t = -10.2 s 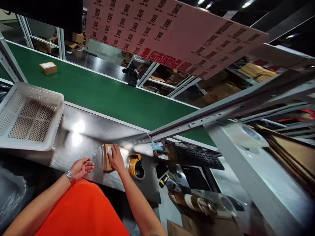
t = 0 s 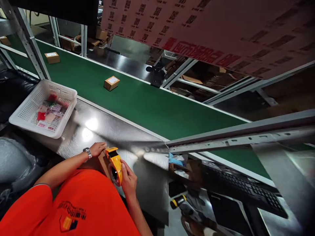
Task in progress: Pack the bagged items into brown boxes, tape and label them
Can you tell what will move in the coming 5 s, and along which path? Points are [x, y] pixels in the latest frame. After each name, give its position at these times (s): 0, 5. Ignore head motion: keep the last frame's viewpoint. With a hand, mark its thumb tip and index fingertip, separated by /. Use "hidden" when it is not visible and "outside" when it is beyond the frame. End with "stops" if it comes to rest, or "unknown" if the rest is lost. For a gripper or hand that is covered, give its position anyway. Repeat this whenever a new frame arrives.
brown cardboard box: [106, 163] [101, 152]
yellow and black tape dispenser: [115, 165] [140, 170]
pale pink item in clear bag: [50, 118] [83, 122]
right hand: [122, 163]/[117, 160] [87, 115]/[88, 116]

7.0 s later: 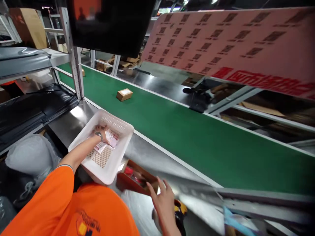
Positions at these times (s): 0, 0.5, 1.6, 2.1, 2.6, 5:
lilac patterned packet: [112, 140] [112, 140] [110, 135] [130, 145] [140, 180] hidden
pink and white printed packet: [100, 146] [100, 146] [100, 146] [100, 146] [100, 146] [144, 183]
left hand: [110, 145]/[106, 126] [110, 135]/[108, 131] [111, 134]/[112, 135] [127, 147]/[132, 147] [136, 180]/[144, 175] [136, 182]/[137, 176]
right hand: [148, 183]/[154, 177] [151, 183]/[157, 179] [151, 183]/[156, 178] [154, 185]/[157, 176] [153, 188]/[154, 179] [140, 177]/[144, 176]

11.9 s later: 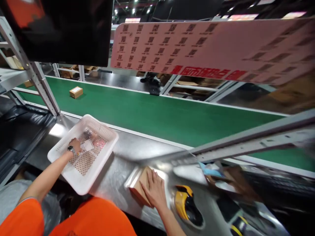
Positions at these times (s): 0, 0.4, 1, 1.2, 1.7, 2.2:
white shipping label: hidden [86, 143] [170, 226] outside outside outside
right hand: [142, 181]/[146, 171] [141, 178]/[144, 172] outside outside outside outside

